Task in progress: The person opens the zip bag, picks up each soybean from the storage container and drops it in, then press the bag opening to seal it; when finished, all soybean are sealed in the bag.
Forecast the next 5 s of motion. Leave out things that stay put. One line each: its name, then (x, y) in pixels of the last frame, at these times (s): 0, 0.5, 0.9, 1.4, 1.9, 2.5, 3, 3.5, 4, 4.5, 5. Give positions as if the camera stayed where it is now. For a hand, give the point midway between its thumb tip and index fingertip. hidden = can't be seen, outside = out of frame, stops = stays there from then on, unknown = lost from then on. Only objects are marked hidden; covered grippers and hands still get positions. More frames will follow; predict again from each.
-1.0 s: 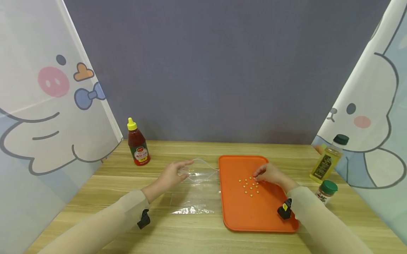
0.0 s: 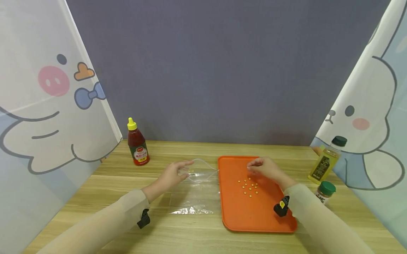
small yellow soybean: (248, 168) (227, 161) (210, 160) (203, 160) hidden hidden hidden hidden hidden hidden hidden
small yellow soybean: (250, 179) (250, 179) (250, 179) (250, 179) (250, 179) (250, 179) (250, 179) (250, 179) (249, 173) (236, 158) (219, 156)
right hand: (249, 170) (227, 163) (209, 163) (202, 163) (211, 162) (240, 171) (250, 181) (250, 183) (250, 176) (237, 161) (219, 157)

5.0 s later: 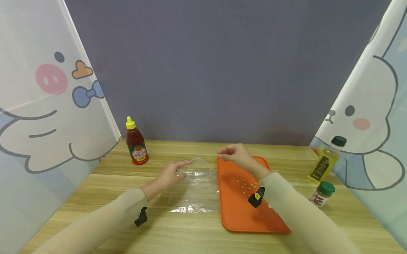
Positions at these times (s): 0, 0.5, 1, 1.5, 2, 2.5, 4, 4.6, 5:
small yellow soybean: (218, 155) (201, 160) hidden hidden hidden hidden hidden hidden hidden
small yellow soybean: (244, 180) (244, 180) (244, 180) (244, 180) (244, 180) (244, 180) (231, 157) (207, 157) (199, 160)
right hand: (218, 157) (199, 163) (198, 164) (215, 159) (239, 171) (244, 183) (230, 159) (206, 160) (197, 163)

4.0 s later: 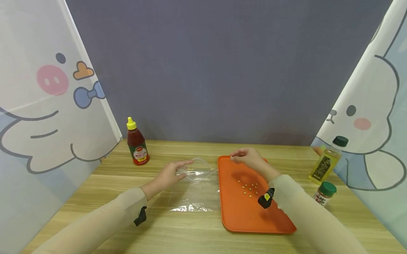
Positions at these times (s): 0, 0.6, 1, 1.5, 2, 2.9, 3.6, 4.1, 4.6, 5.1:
small yellow soybean: (231, 157) (208, 157) (199, 160) hidden hidden hidden hidden hidden hidden hidden
small yellow soybean: (239, 181) (239, 181) (239, 181) (239, 181) (239, 181) (238, 181) (239, 181) (237, 167) (226, 159) (210, 158)
right hand: (231, 159) (206, 160) (198, 163) (206, 161) (232, 167) (237, 182) (239, 185) (237, 171) (225, 160) (208, 161)

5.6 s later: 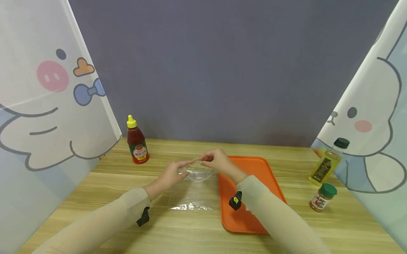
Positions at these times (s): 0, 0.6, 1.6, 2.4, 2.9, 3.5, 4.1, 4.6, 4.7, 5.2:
small yellow soybean: (256, 185) (256, 185) (256, 185) (257, 185) (256, 172) (243, 164) (221, 161) (206, 162) (204, 162) hidden
right hand: (199, 164) (213, 162) (258, 182) (259, 189) (256, 175) (243, 165) (220, 162) (204, 164) (202, 165) (210, 165)

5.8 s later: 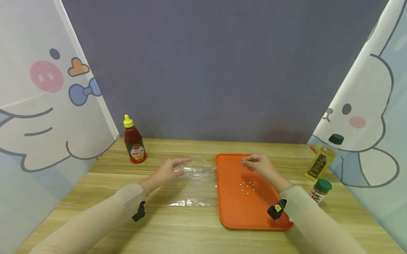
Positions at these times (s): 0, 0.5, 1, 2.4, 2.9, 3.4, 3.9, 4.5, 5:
small yellow soybean: (252, 185) (252, 185) (252, 185) (253, 180) (234, 161) (212, 156) (198, 156) hidden hidden
right hand: (243, 164) (254, 169) (257, 174) (253, 181) (234, 163) (209, 159) (197, 160) (218, 160) (242, 172)

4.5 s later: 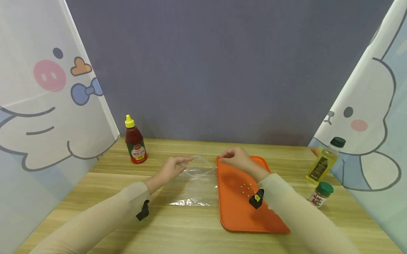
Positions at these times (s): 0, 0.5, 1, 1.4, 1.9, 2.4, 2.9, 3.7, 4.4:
small yellow soybean: (251, 185) (251, 185) (251, 185) (251, 185) (252, 184) (246, 169) (226, 158) (197, 159) hidden
right hand: (220, 162) (243, 174) (251, 186) (251, 189) (253, 187) (247, 172) (225, 160) (196, 162) (213, 159)

